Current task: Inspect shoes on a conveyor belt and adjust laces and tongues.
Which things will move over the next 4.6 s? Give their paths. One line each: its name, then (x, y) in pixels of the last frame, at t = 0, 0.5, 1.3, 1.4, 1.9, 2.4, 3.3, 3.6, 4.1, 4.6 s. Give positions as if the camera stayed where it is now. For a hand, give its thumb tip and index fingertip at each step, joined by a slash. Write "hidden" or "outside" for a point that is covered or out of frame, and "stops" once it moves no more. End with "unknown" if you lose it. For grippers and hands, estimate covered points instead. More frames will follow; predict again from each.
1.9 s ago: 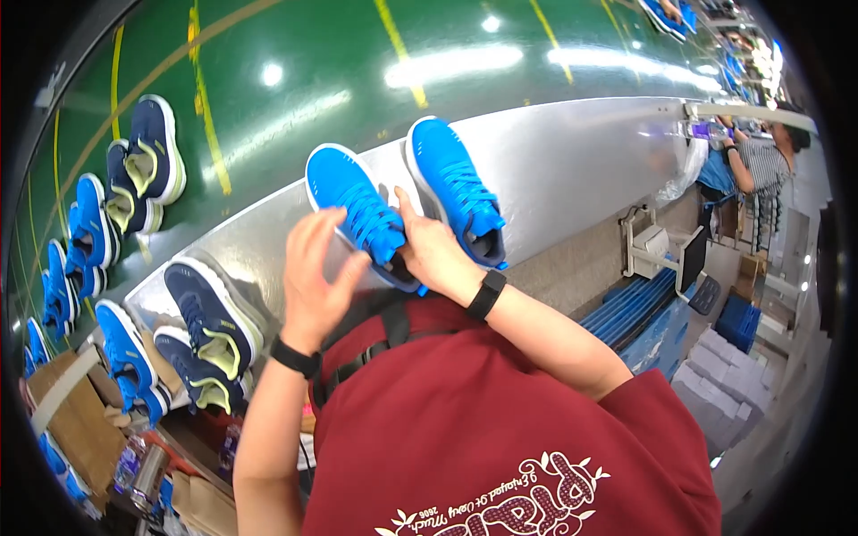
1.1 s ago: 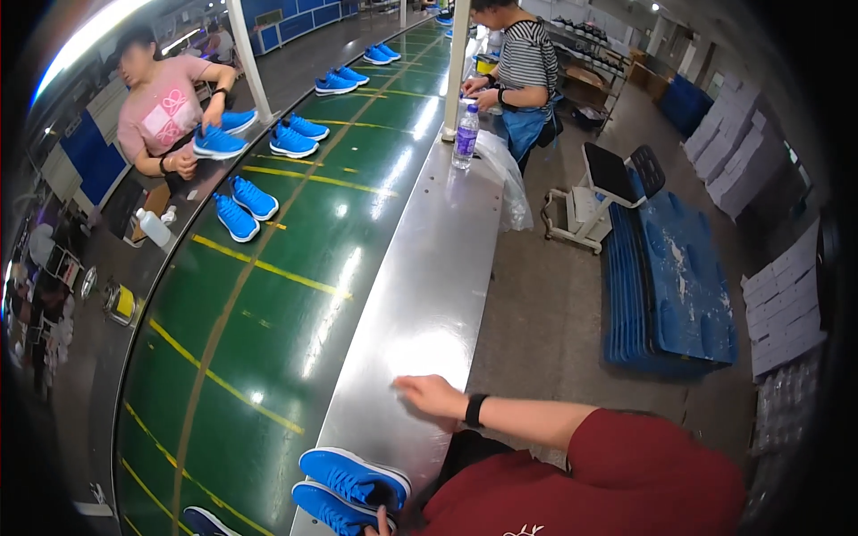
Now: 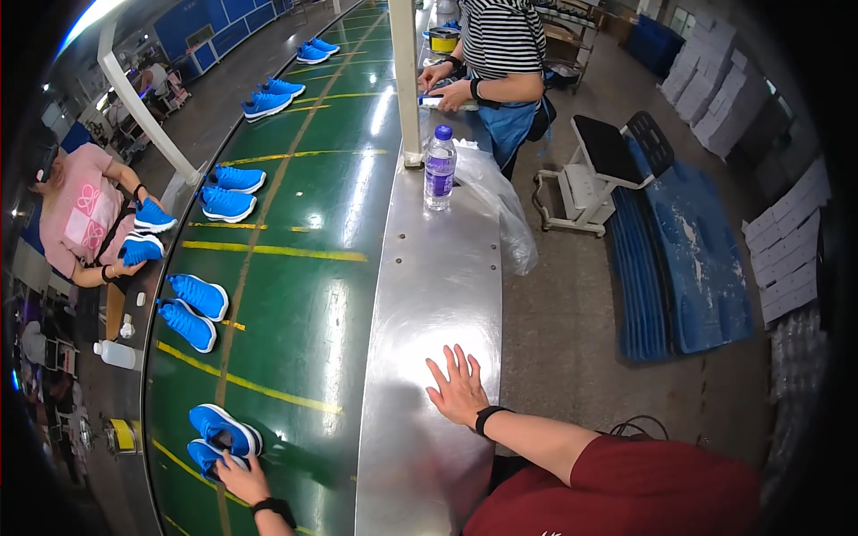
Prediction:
bright blue sneaker: (225, 429) (232, 455) stops
left hand: (248, 458)/(222, 452) outside outside outside outside outside outside outside outside outside
right hand: (431, 388)/(431, 360) (431, 372)/(430, 343) (436, 473)/(415, 461) (435, 500)/(414, 494) (488, 496)/(477, 486) outside/(393, 533) outside outside outside/(362, 535) outside

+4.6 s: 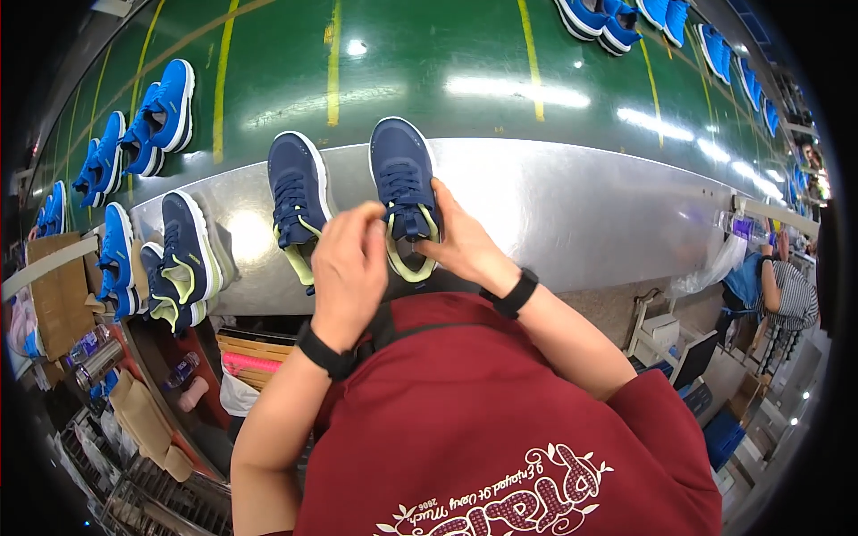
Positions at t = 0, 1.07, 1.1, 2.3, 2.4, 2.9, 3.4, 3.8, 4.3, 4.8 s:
left hand: (383, 225)/(377, 213) (370, 155)/(368, 127) (377, 149)/(372, 119) (411, 162)/(404, 134) (410, 160)/(402, 133) (407, 160)/(400, 132) (412, 160)/(403, 133) (372, 147)/(369, 118) (372, 197)/(371, 183) (368, 187)/(374, 180)
right hand: (418, 252)/(432, 187) (440, 233)/(435, 185) (445, 225)/(434, 187) (448, 165)/(449, 146) (442, 193)/(431, 169) (424, 205)/(415, 179) (453, 173)/(449, 155) (421, 249)/(440, 186) (422, 234)/(430, 178) (421, 244)/(422, 189)

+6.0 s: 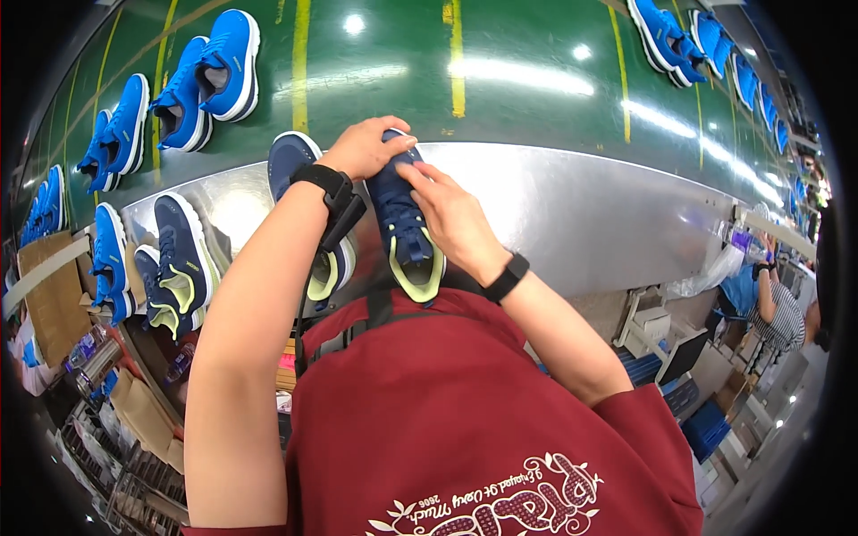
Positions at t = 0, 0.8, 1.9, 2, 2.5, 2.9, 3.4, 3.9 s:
navy sneaker with lime lining: (404, 214) (407, 218) (394, 208) (395, 209) (391, 211) stops
left hand: (412, 142)/(405, 131) (416, 148)/(410, 139) (387, 201)/(389, 182) (384, 200)/(379, 180) (397, 198)/(388, 164) (369, 201)/(376, 182) (335, 229)/(352, 198) (346, 220)/(353, 200)
right hand: (416, 194)/(399, 167) (442, 145)/(439, 118) (407, 246)/(428, 180) (412, 245)/(426, 180) (412, 245)/(424, 181) (412, 250)/(419, 184) (408, 244)/(419, 182) (404, 241)/(421, 179)

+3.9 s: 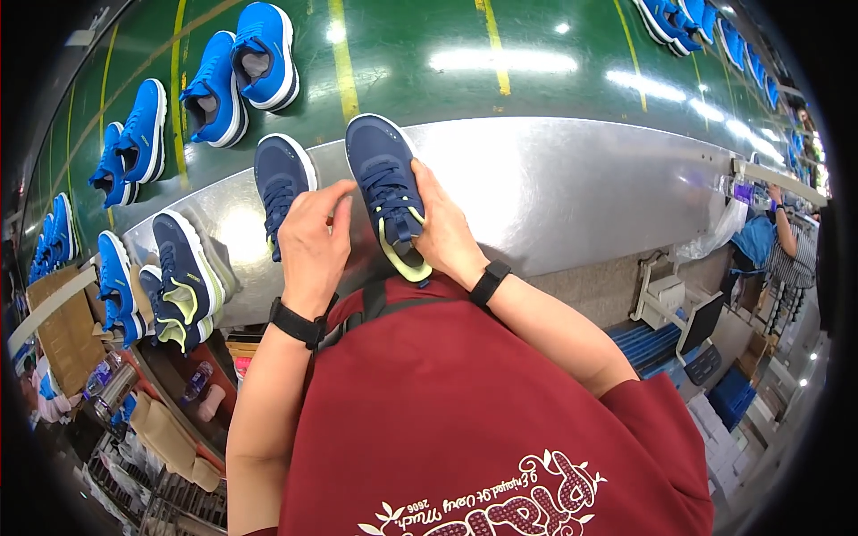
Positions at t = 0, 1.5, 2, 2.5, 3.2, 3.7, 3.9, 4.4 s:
navy sneaker with lime lining: (389, 196) (385, 191) (384, 192) (386, 199) (369, 202) stops
left hand: (348, 204)/(353, 184) (359, 179)/(375, 175) (358, 228)/(381, 186) (341, 221)/(356, 180) (365, 218)/(368, 202) (349, 231)/(361, 199) (353, 218)/(361, 192) (337, 206)/(359, 187)
right hand: (409, 225)/(419, 161) (405, 230)/(411, 168) (403, 225)/(412, 166) (413, 233)/(419, 168) (407, 230)/(401, 175) stops

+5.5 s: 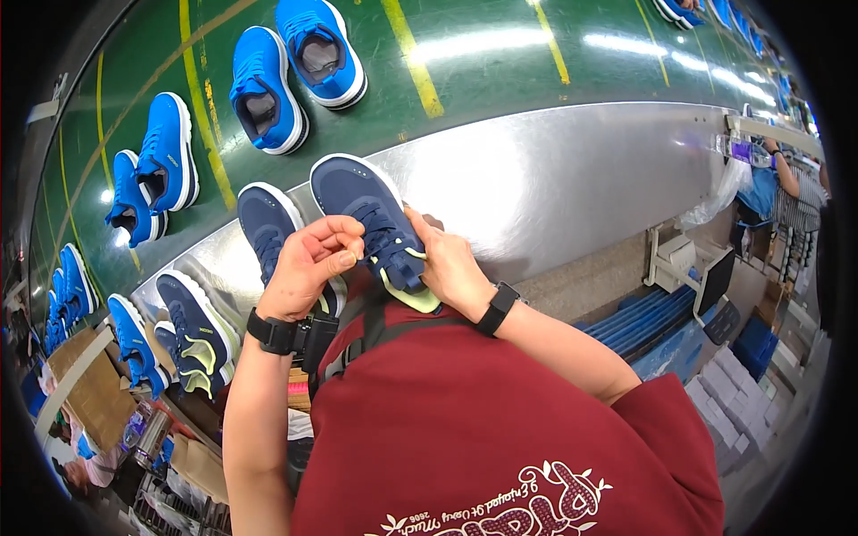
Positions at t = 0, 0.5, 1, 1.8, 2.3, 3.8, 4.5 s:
navy sneaker with lime lining: (374, 229) (370, 217) (374, 222) (373, 219) (378, 232) (392, 209) (374, 222)
left hand: (358, 258)/(361, 233) (407, 282)/(384, 208) (389, 270)/(330, 214) (378, 250)/(378, 196) (385, 289)/(333, 219) (396, 271)/(391, 207) (375, 245)/(368, 229)
right hand: (424, 253)/(407, 202) (414, 255)/(398, 193) (417, 252)/(403, 200) (411, 246)/(402, 192) (440, 237)/(424, 198) (415, 269)/(415, 191) (420, 250)/(410, 199)

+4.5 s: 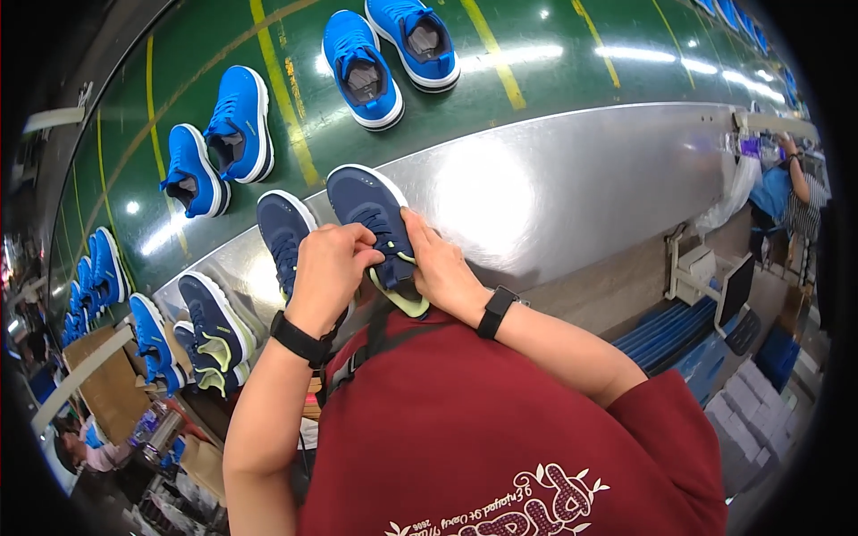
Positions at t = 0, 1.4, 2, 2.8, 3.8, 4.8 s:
navy sneaker with lime lining: (377, 234) (404, 210) (345, 247) (345, 252) (348, 224) (394, 218)
navy sneaker with lime lining: (290, 247) (290, 247) (290, 247) (290, 247) (293, 258) (333, 252)
bright blue sneaker: (417, 38) (417, 38) (417, 38) (576, 107) (587, 185) (587, 185)
bright blue sneaker: (362, 71) (362, 71) (362, 71) (528, 141) (526, 207) (526, 207)
bright blue sneaker: (241, 125) (241, 125) (241, 125) (275, 99) (210, 212) (260, 248)
bright blue sneaker: (194, 172) (194, 172) (194, 172) (209, 136) (170, 235) (221, 276)
left hand: (373, 256)/(367, 240) (392, 314)/(382, 273) (329, 305)/(315, 274) (294, 164)/(267, 130) (223, 260)/(200, 244) (312, 272)/(305, 251)
right hand: (421, 262)/(409, 212) (428, 251)/(425, 200) (461, 123)/(432, 71) (558, 216)/(574, 185) (329, 340)/(324, 302) (383, 326)/(366, 297)

